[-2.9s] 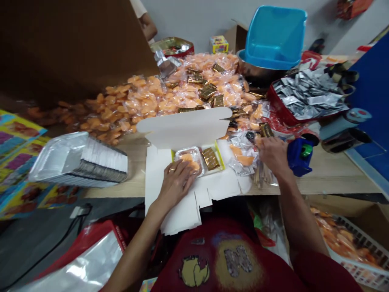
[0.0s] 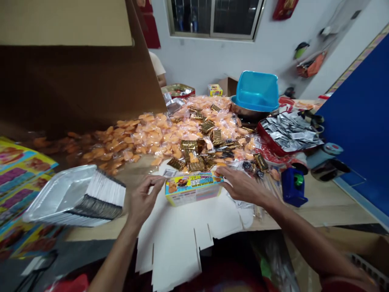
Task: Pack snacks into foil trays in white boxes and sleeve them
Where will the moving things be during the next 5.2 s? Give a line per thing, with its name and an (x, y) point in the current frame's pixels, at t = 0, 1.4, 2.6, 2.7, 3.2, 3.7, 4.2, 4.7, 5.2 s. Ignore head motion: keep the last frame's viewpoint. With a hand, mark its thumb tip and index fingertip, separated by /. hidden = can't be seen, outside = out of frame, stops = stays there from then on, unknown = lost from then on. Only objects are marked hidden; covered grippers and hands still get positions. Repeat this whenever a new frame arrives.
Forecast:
yellow printed snack box: (193, 187) (204, 182) (203, 182) (204, 184) (206, 195) (204, 194) (206, 195) (204, 195) (211, 193)
left hand: (166, 182)/(165, 177) (203, 188)/(208, 180) (203, 188)/(208, 179) (204, 191)/(209, 182) (211, 200)/(215, 194) (217, 192)/(216, 188) (222, 193)/(216, 188) (224, 192)/(218, 188) (215, 204)/(214, 190)
right hand: (223, 182)/(216, 177) (263, 180)/(262, 166) (301, 202)/(309, 213) (299, 206)/(305, 213) (218, 198)/(218, 179) (220, 197)/(225, 177) (223, 202)/(228, 179) (304, 192)/(303, 196) (299, 205)/(304, 212)

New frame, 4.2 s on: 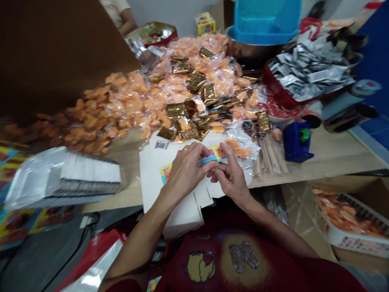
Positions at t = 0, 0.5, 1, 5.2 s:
yellow printed snack box with white inside: (179, 182) (179, 182) (179, 182) (206, 169)
left hand: (212, 161)/(205, 157) (214, 160)/(207, 156) (205, 174)/(201, 159) (141, 181)/(145, 173)
right hand: (214, 170)/(219, 145) (307, 147)/(305, 151) (299, 161)/(303, 167) unknown

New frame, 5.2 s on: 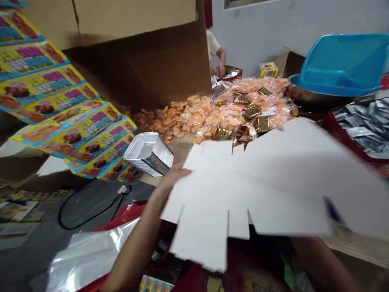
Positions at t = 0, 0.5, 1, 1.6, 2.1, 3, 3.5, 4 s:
yellow printed snack box with white inside: (243, 187) (210, 180) (210, 181) (215, 176) (221, 166) (214, 162) (212, 143) (216, 125)

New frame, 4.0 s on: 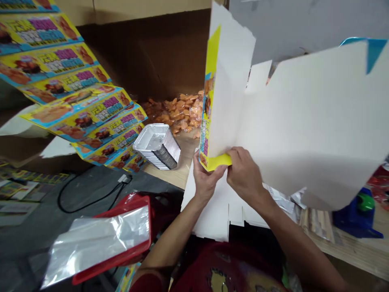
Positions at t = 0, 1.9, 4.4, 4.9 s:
yellow printed snack box with white inside: (234, 122) (221, 159) (233, 171) (233, 171)
wrapped wooden sticks: hidden hidden (322, 204) (350, 201)
left hand: (226, 165)/(212, 153) (208, 173)/(209, 158) unknown
right hand: (232, 164)/(223, 156) (229, 181)/(227, 160) (326, 211)/(328, 210) (372, 214)/(366, 199)

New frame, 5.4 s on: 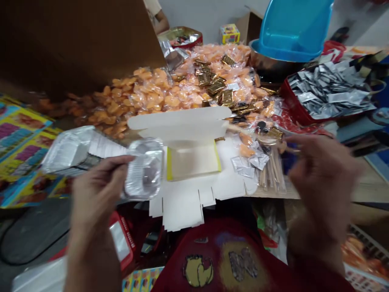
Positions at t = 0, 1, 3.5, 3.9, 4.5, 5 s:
foil tray: (144, 169) (185, 157) (210, 167) stops
clear-wrapped orange snacks: hidden hidden hidden (115, 119) (169, 193) (209, 151)
small wrapped orange snack: (246, 150) (246, 150) (246, 150) (249, 145) (255, 136) (230, 159)
small dark sauce cup: (263, 127) (263, 127) (198, 152) (201, 162) (201, 162) hidden
left hand: (137, 165)/(138, 161) (191, 175)/(193, 169) unknown
right hand: (292, 155)/(276, 142) (271, 147)/(264, 134) (196, 152)/(194, 143) (246, 142)/(247, 133) (257, 141)/(254, 129) (235, 164)/(230, 156)

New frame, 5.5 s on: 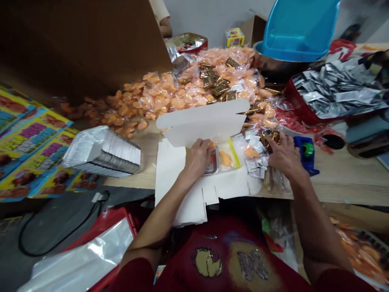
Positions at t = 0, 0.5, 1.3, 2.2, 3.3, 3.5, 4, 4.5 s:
yellow printed snack box with white inside: (214, 157) (214, 157) (208, 156) (201, 152) (193, 148) (195, 147) (199, 146) (229, 144)
clear-wrapped orange snacks: (210, 149) (206, 157) (205, 158) hidden hidden hidden hidden hidden
gold foil packet: (269, 140) (226, 144) (222, 159) hidden hidden hidden hidden hidden
left hand: (208, 149)/(210, 144) (201, 153)/(204, 150) unknown
right hand: (272, 152)/(269, 137) (235, 159)/(226, 147) (239, 127)/(236, 120) (241, 138)/(235, 130) (233, 144)/(227, 140) (233, 145)/(226, 138) (232, 147)/(220, 141) (315, 155)/(309, 154)

